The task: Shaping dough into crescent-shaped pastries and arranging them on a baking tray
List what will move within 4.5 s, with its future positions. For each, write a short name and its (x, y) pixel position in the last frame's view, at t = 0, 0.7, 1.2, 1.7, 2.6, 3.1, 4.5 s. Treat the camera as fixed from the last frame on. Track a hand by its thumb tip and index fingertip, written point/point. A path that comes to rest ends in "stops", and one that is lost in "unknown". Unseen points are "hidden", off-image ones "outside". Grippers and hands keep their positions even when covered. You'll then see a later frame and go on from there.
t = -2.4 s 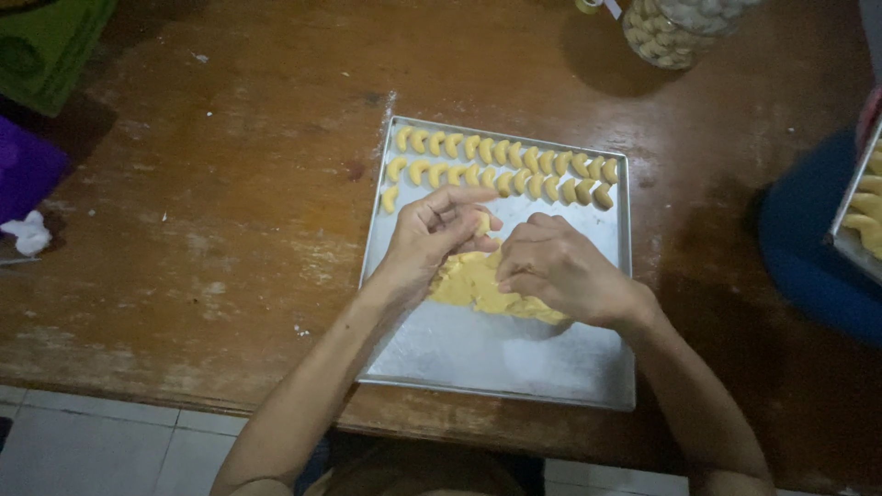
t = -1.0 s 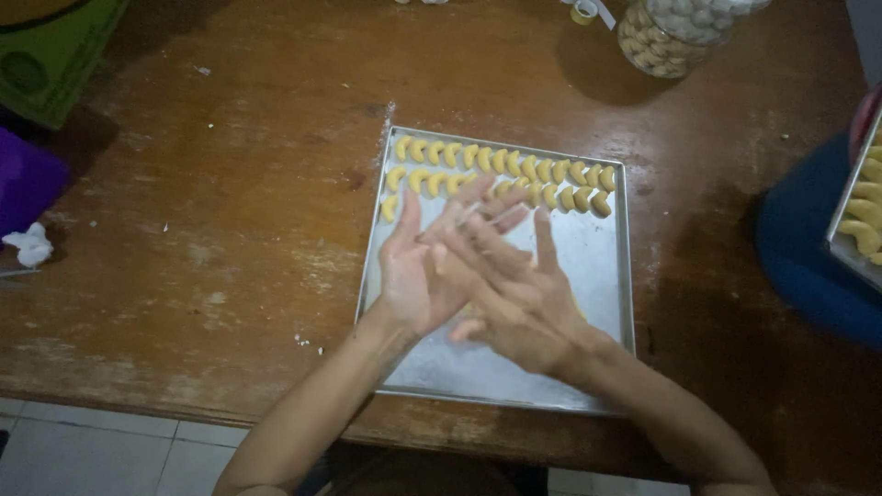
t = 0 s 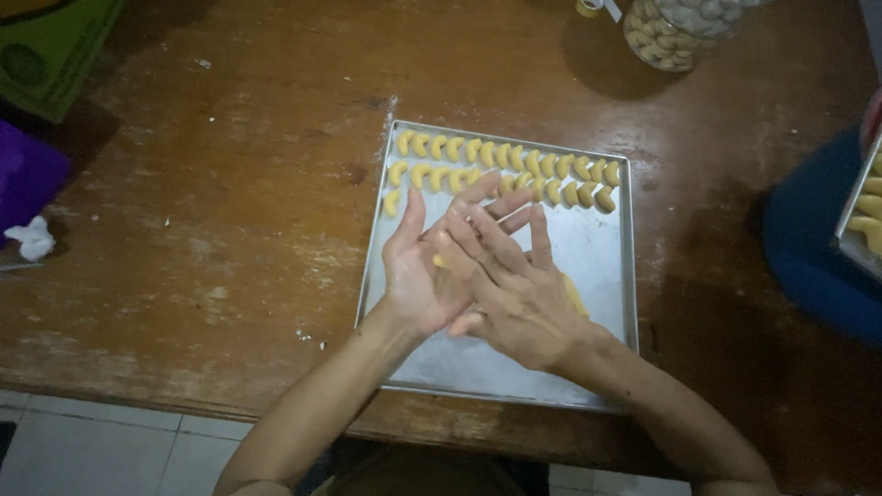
small yellow dough crescent: (441, 260) (439, 262) (466, 254) (511, 229) (410, 207) stops
left hand: (414, 188)/(498, 181) (414, 188)/(498, 180) (440, 195)/(505, 181) (495, 231)/(509, 219) (534, 299)/(559, 292) (531, 298)/(553, 286) (490, 283)/(513, 236)
right hand: (437, 334)/(442, 240) (456, 337)/(434, 240) (471, 268)/(476, 245) (512, 233)/(514, 212) (413, 210)/(415, 194) (430, 204)/(424, 188) (503, 282)/(506, 277)

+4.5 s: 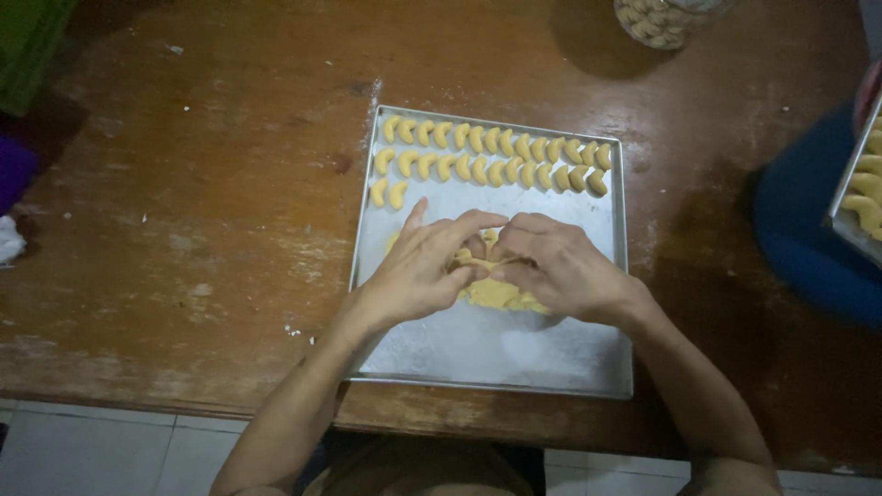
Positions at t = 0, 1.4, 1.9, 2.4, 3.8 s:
small yellow dough crescent: hidden (513, 248) (516, 235) (506, 233) (483, 236)
left hand: (480, 273)/(503, 224) (510, 272)/(508, 218) (506, 250)/(502, 221) (495, 242)/(499, 220) (476, 225)/(484, 215)
right hand: (494, 271)/(497, 265) (518, 250)/(521, 232) (515, 232)/(506, 207) (512, 241)/(499, 205) (509, 282)/(512, 274)

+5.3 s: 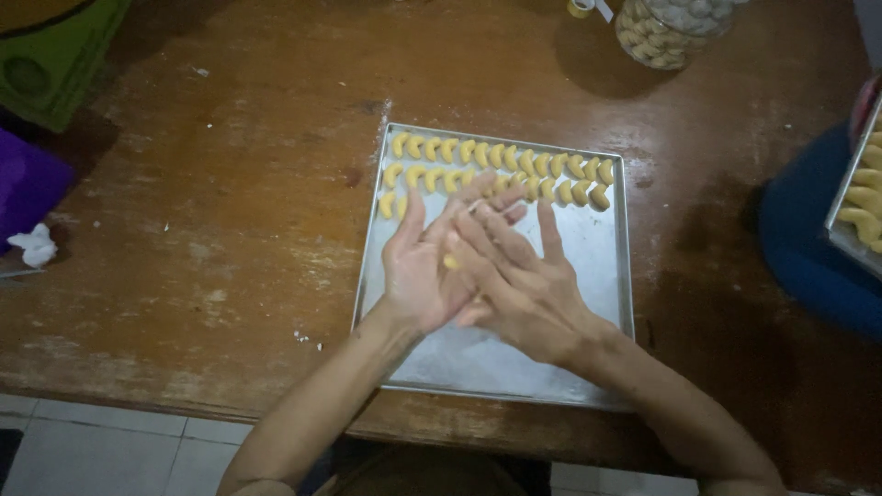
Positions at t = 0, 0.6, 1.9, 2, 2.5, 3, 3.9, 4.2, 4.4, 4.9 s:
small yellow dough crescent: (452, 260) hidden (476, 247) (495, 234) (506, 232) (505, 231) (423, 212) stops
left hand: (409, 184)/(496, 175) (399, 182)/(485, 167) (444, 201)/(498, 186) (477, 218)/(510, 206) (498, 231)/(503, 230) (493, 235)/(491, 214) (542, 309)/(553, 298) (541, 307)/(549, 296) (527, 286)/(534, 277) (497, 246)/(505, 229)
right hand: (448, 321)/(448, 236) (454, 338)/(429, 249) (481, 261)/(484, 241) (504, 244)/(505, 228) (510, 236)/(515, 215) (509, 232)/(512, 213) (426, 207)/(425, 202) (422, 211)/(425, 210) (449, 195)/(438, 192) (508, 279)/(497, 276)

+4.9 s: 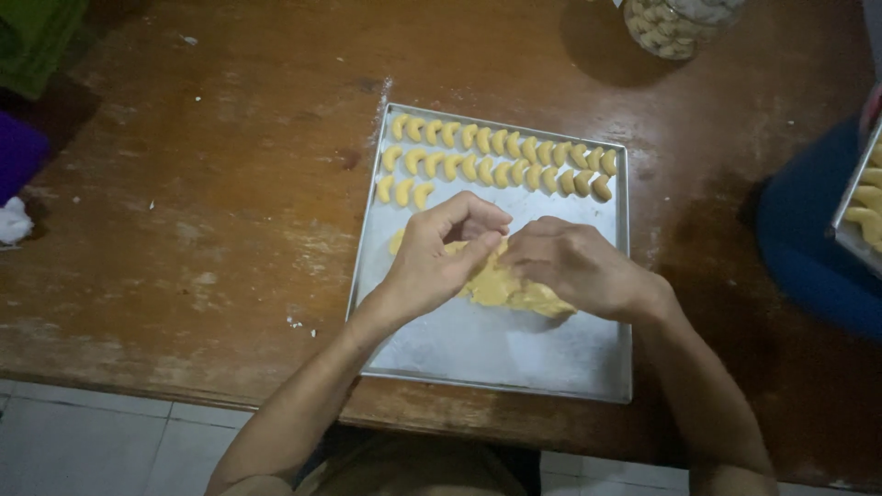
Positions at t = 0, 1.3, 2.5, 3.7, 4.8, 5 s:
small yellow dough crescent: hidden hidden (506, 247) (498, 220) stops
left hand: (501, 236)/(509, 219) (505, 280)/(518, 228) (511, 271)/(517, 233) (503, 232)/(504, 202) stops
right hand: (509, 270)/(498, 266) (525, 264)/(515, 259) (516, 245)/(503, 237) (519, 289)/(510, 266) (514, 245)/(506, 247) (521, 238)/(512, 231)

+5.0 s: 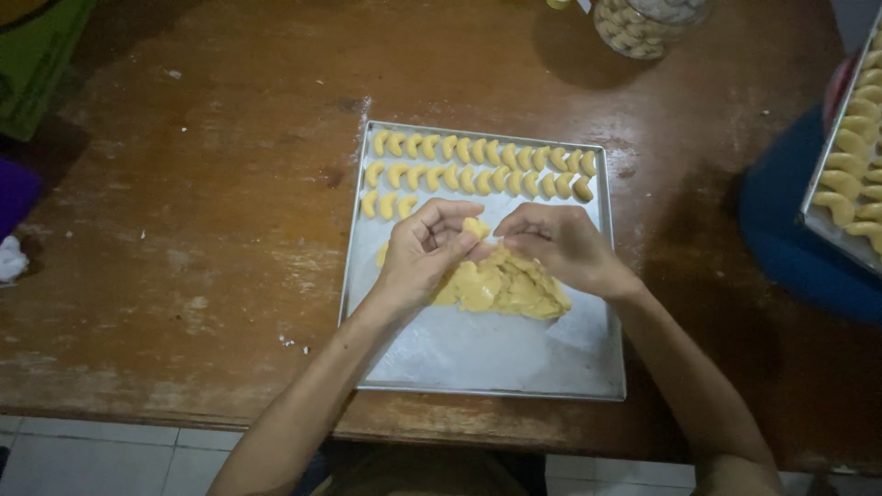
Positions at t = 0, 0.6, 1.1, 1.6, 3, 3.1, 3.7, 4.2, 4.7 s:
small yellow dough crescent: (474, 227) (486, 240) (488, 238) hidden hidden hidden hidden (410, 251) (420, 250)
left hand: (477, 235)/(478, 207) (488, 250)/(490, 222) (474, 217)/(500, 215) (397, 182)/(479, 176) (370, 160)/(449, 143) (393, 174)/(473, 168) (376, 164)/(456, 155) (390, 178)/(469, 171) (387, 176)/(454, 164)
right hand: (504, 242)/(494, 236) (497, 235)/(497, 232) (496, 236)/(499, 230) (421, 322)/(411, 237) (424, 344)/(403, 255) (422, 317)/(413, 235) (418, 353)/(400, 257) (423, 328)/(410, 236) (441, 276)/(440, 218)

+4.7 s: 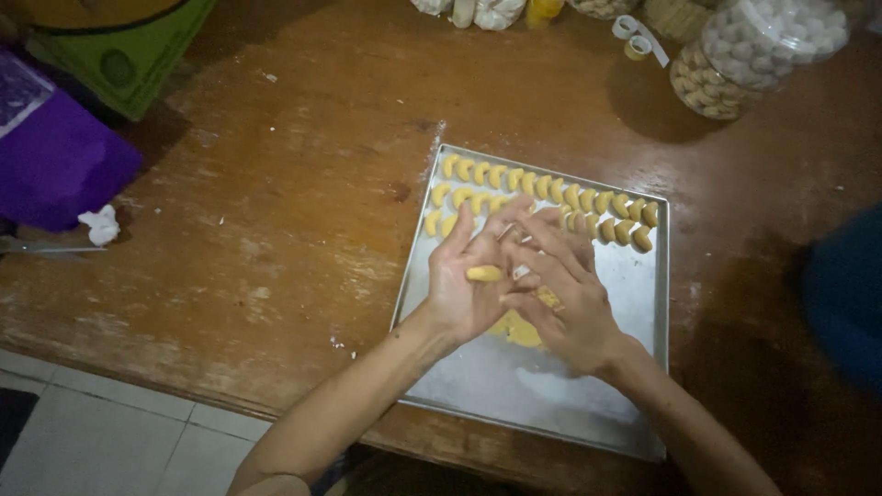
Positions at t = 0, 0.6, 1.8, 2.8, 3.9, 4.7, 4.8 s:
small yellow dough crescent: (484, 273) (545, 249) (549, 264) (531, 238) (548, 232) (480, 235) (480, 236)
left hand: (464, 198)/(530, 196) (531, 240)/(534, 252) (547, 259)/(548, 227) (524, 235)/(536, 221) (510, 218)/(516, 196) (481, 198)/(490, 179) (482, 199)/(490, 181)
right hand: (499, 301)/(508, 246) (549, 253)/(558, 242) (550, 270)/(548, 260) (549, 319)/(550, 317) (551, 231)/(564, 222) (490, 232)/(492, 209) (492, 230)/(492, 212)

